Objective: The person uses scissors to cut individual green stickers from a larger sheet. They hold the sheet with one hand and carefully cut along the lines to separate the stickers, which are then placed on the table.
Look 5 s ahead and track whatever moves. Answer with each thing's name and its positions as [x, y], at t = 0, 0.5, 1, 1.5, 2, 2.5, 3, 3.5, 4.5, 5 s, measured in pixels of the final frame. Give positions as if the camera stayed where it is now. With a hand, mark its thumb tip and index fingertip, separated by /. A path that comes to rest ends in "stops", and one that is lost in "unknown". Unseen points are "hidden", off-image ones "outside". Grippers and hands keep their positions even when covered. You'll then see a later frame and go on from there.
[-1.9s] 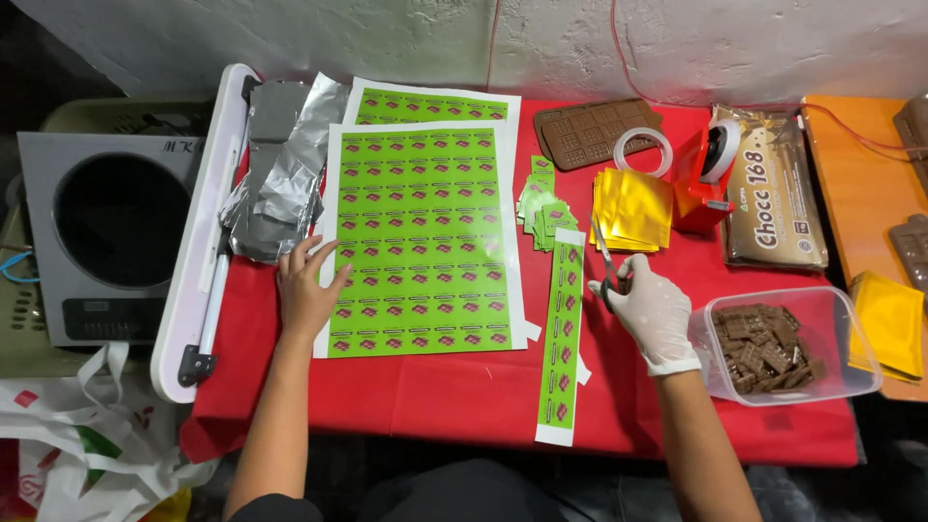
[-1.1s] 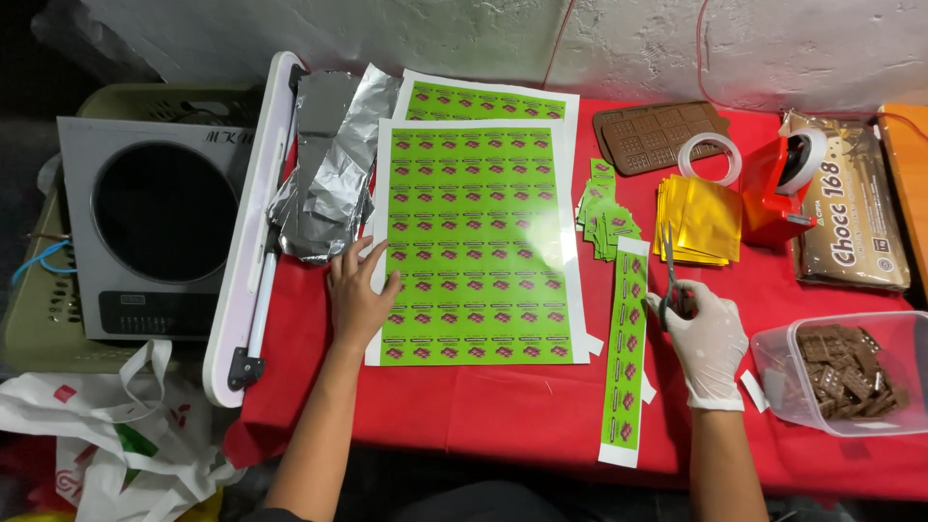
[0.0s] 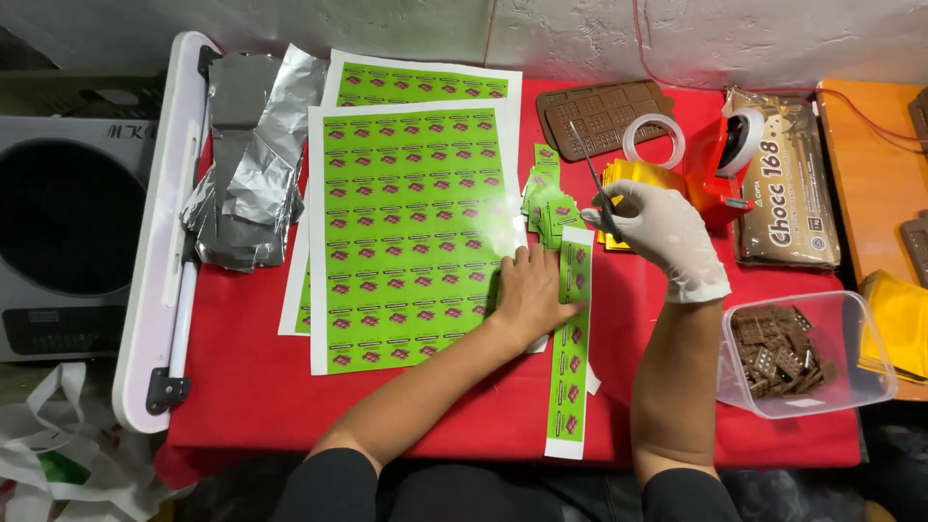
black-handled scissors: [600, 196] [607, 205] [629, 161] [666, 129] [710, 139] [601, 143] [576, 142] [521, 181] [508, 192] [508, 194]
long green sticker strip: [571, 342] [543, 345] [550, 304] [561, 307] [583, 295] [439, 201] [428, 182] [382, 137] [401, 143] [410, 143]
left hand: [587, 305]/[545, 265] [573, 302]/[539, 253] [559, 262]/[562, 249] [589, 324]/[569, 265] [600, 285]/[596, 278] [429, 196]/[452, 173] [497, 194]/[528, 221] [432, 140]/[449, 140] [467, 156]/[465, 145] [468, 157]/[469, 150]
right hand: [589, 220]/[591, 209] [587, 220]/[595, 208] [592, 185]/[608, 160] [616, 157]/[625, 138] [652, 173]/[666, 147] [561, 167]/[573, 154] [528, 165]/[544, 150] [495, 198]/[496, 193] [477, 220]/[481, 214] [478, 221]/[480, 217]

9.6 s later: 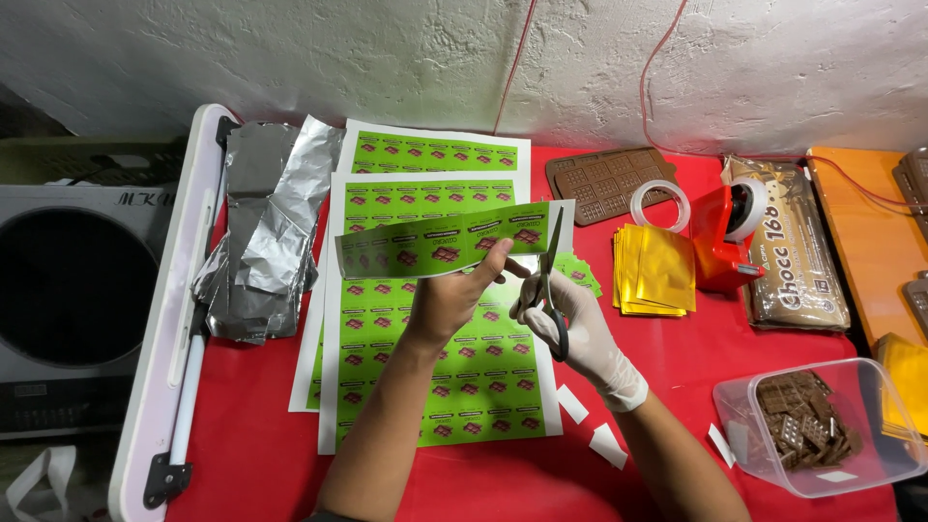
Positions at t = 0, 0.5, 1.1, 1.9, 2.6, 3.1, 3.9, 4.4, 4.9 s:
black-handled scissors: [547, 283] [545, 281] [545, 282] [551, 283] [554, 280] [561, 282] [590, 256] [662, 230] [620, 237]
long green sticker strip: [452, 242] [449, 241] [448, 239] [452, 241] [459, 242] [464, 245] [465, 242] [505, 219] [491, 166]
left hand: [507, 247]/[506, 244] [495, 240]/[499, 243] [499, 244]/[503, 245] [511, 249]/[515, 249] [520, 249]/[513, 240] [527, 254]/[507, 223] [528, 267]/[513, 224] [390, 194]/[402, 161] [473, 220]/[449, 195]
right hand: [517, 311]/[516, 305] [511, 312]/[517, 308] [511, 311]/[518, 311] [522, 303]/[522, 311] [523, 302]/[530, 314] [529, 298]/[533, 310] [550, 276]/[557, 279] [627, 237]/[632, 240] [577, 254]/[590, 245]

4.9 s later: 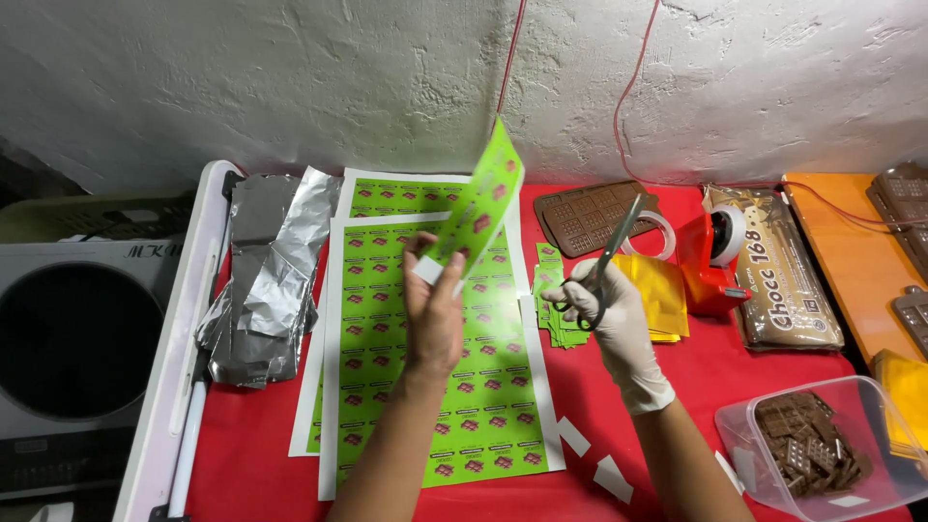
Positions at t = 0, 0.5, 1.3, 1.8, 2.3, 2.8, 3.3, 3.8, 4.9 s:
black-handled scissors: [603, 267] [574, 286] [597, 279] [536, 315] stops
long green sticker strip: [476, 207] [530, 285] [479, 282] [433, 276] [441, 280] stops
left hand: [462, 258]/[439, 236] [531, 288]/[534, 280] [529, 305]/[533, 325] [493, 277]/[504, 302] [504, 284]/[504, 289] [506, 282]/[502, 283] [508, 280]/[498, 277] stops
right hand: [564, 285]/[577, 276] [542, 323]/[548, 309] [564, 302]/[563, 295] [512, 343]/[502, 336] [513, 339]/[508, 335] stops

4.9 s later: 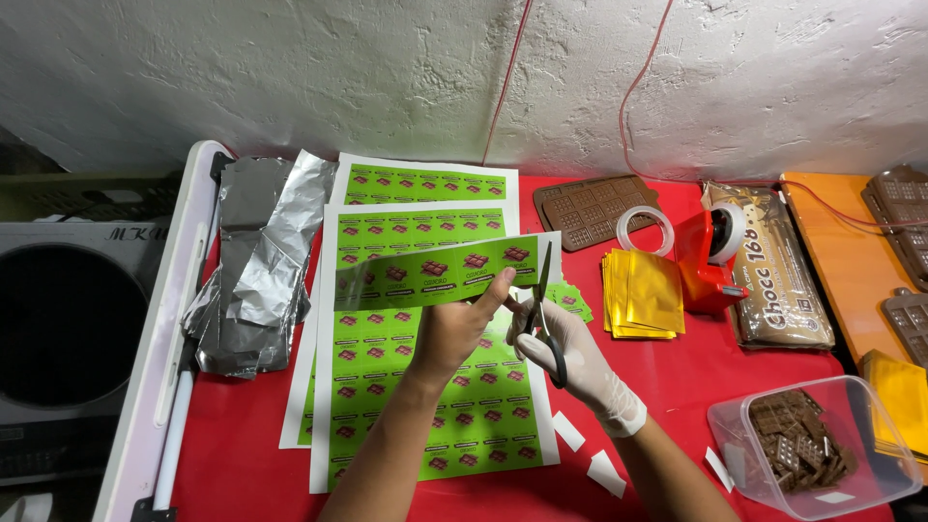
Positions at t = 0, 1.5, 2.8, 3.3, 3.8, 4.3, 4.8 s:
black-handled scissors: [539, 309] [535, 311] [542, 308] [541, 307] [542, 307] [576, 291] [588, 291]
left hand: [513, 272]/[503, 266] [506, 276]/[507, 292] [518, 280]/[519, 301] [518, 281]/[519, 303] [521, 282]/[514, 317] [518, 288]/[511, 322] [570, 341]/[512, 364]
right hand: [514, 336]/[512, 335] [506, 337]/[509, 347] [521, 331]/[521, 343] [516, 333]/[520, 345] [514, 334]/[520, 349] [551, 313]/[542, 296] [547, 293]/[577, 273]

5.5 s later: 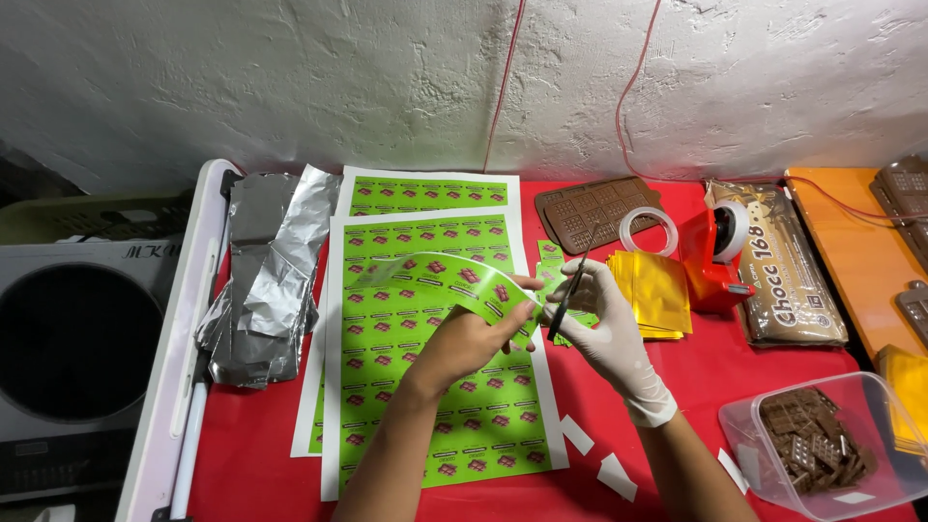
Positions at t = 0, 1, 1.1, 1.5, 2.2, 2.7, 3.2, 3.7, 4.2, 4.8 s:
black-handled scissors: [566, 302] [561, 295] [555, 303] [587, 281] [529, 337] [528, 339] [527, 339] [532, 338] [527, 338] [525, 336]
long green sticker strip: [454, 277] [486, 265] [489, 263] [536, 267] [465, 217] [459, 208] [461, 207] [464, 210] [460, 207] [463, 215]
left hand: [534, 304]/[542, 290] [486, 262]/[496, 228] [488, 263]/[488, 224] [534, 328]/[517, 268] [480, 285]/[468, 264] [478, 283]/[469, 269] [484, 283]/[473, 272] [496, 285]/[468, 254] [492, 286]/[467, 273] [490, 287]/[463, 260]
right hand: [540, 311]/[562, 272] [533, 327]/[530, 314] [523, 333]/[525, 314] [550, 304]/[550, 285] [511, 370]/[505, 365] [508, 374]/[504, 367] [509, 371]/[507, 366] [512, 368]/[520, 366] [507, 367]/[517, 368] [504, 366]/[513, 369]

